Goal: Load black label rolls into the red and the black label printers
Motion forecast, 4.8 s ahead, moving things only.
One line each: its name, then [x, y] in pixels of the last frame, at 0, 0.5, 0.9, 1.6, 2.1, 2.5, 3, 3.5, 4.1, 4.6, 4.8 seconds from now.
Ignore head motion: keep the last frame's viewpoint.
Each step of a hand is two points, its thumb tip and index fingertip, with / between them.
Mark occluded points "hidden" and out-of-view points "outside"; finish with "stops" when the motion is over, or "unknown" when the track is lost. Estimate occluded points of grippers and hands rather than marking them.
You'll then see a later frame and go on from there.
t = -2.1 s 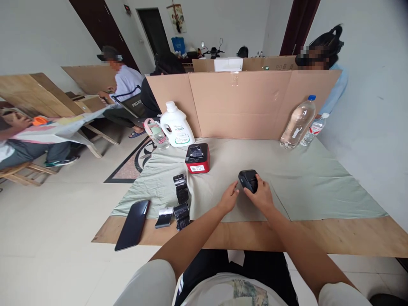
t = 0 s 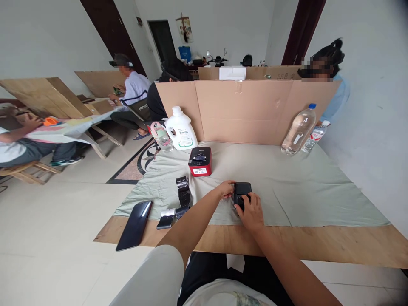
black label roll with crinkled tail: [182, 212] [182, 212] [182, 212] [182, 212] [182, 212] [182, 212] [182, 212] [182, 212] [226, 215] [246, 191] [246, 192]
black label roll with long tail: hidden hidden hidden hidden hidden [247, 190] [182, 215] [170, 220] [157, 226] stops
left hand: [235, 192]/[235, 183] [237, 192]/[236, 183] [237, 192]/[238, 183] [248, 191]/[247, 189] [245, 192]/[246, 189] [245, 193]/[247, 187] [193, 206]/[200, 200] unknown
right hand: [237, 203]/[242, 196] [244, 193]/[244, 185] [247, 185]/[245, 181] [255, 198]/[253, 193] [253, 198]/[250, 190] stops

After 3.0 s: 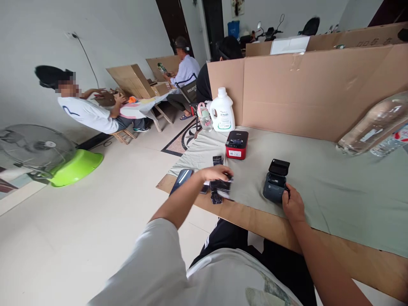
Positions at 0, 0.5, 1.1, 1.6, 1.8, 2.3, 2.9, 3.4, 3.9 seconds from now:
small black label printer: [275, 183] [276, 183] [281, 181] [283, 182] [283, 182] [284, 183] [286, 187] [283, 184] [282, 188]
black label roll with crinkled tail: [216, 196] [216, 196] [258, 197] [282, 182] [282, 183] [281, 185] hidden hidden hidden
black label roll with long tail: [222, 184] [211, 186] [200, 187] stops
right hand: [286, 192]/[285, 183] [286, 192]/[285, 183] [286, 191]/[285, 183] [286, 191]/[285, 182] [287, 191]/[286, 182] [273, 197]/[278, 188] [274, 196]/[283, 184] [276, 196]/[282, 182] [268, 197]/[288, 181]

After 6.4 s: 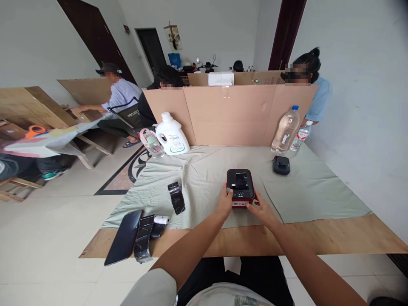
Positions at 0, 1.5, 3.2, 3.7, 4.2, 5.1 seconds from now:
black label roll with short tail: [176, 196] [176, 196] [176, 196] [177, 191] [214, 191] [240, 190]
black label roll with streaked tail: hidden [239, 194] hidden hidden [165, 202] [165, 202]

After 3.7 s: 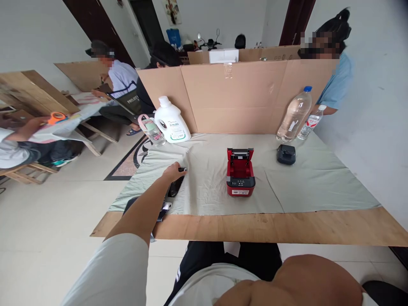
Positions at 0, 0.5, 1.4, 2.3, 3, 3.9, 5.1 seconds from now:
red and black label printer: [240, 175] [240, 175] [240, 175] [240, 175] [241, 176] [240, 173] [192, 151]
black label roll with short tail: [178, 178] [214, 180] [241, 179] [240, 182] [241, 189] hidden [191, 153]
left hand: [184, 173]/[181, 166] [217, 166]/[213, 166] [240, 172]/[241, 167] [233, 163]/[238, 166] [236, 174]/[240, 167] [239, 182]/[242, 175] [182, 150]/[186, 149]

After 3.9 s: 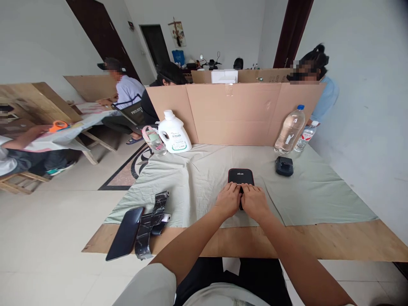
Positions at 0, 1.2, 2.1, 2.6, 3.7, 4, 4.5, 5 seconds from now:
red and black label printer: [241, 184] [194, 162] stops
small black label printer: [284, 167] [284, 167] [269, 172] [236, 195] [238, 196] stops
left hand: [240, 193]/[243, 186] [183, 161]/[187, 159] [232, 225]/[235, 209] [226, 199]/[229, 191] [229, 194]/[229, 189] [230, 194]/[230, 188] unknown
right hand: [244, 193]/[241, 185] [201, 165]/[204, 161] [265, 174]/[277, 167] [231, 202]/[242, 189] [235, 201]/[238, 193] [235, 201]/[237, 192] [238, 200]/[243, 191] [238, 202]/[240, 194]

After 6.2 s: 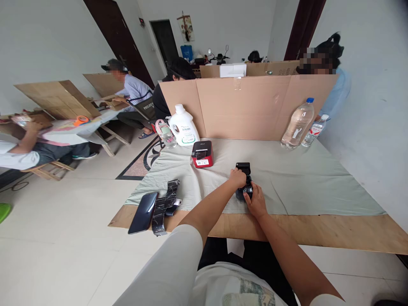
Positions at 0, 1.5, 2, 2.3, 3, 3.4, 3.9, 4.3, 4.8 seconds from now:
black label roll with crinkled tail: [245, 181] [194, 201] stops
black label roll with white backing showing: [175, 206] [177, 204] [245, 183] [246, 181] [246, 183] [246, 182] [244, 182] hidden hidden
left hand: [245, 185]/[245, 181] [182, 205]/[181, 200] [246, 186]/[247, 181] [246, 183]/[247, 177] [246, 182]/[245, 181] [247, 178]/[247, 178] [239, 169]/[244, 165] [244, 185]/[247, 181] [244, 187]/[247, 181]

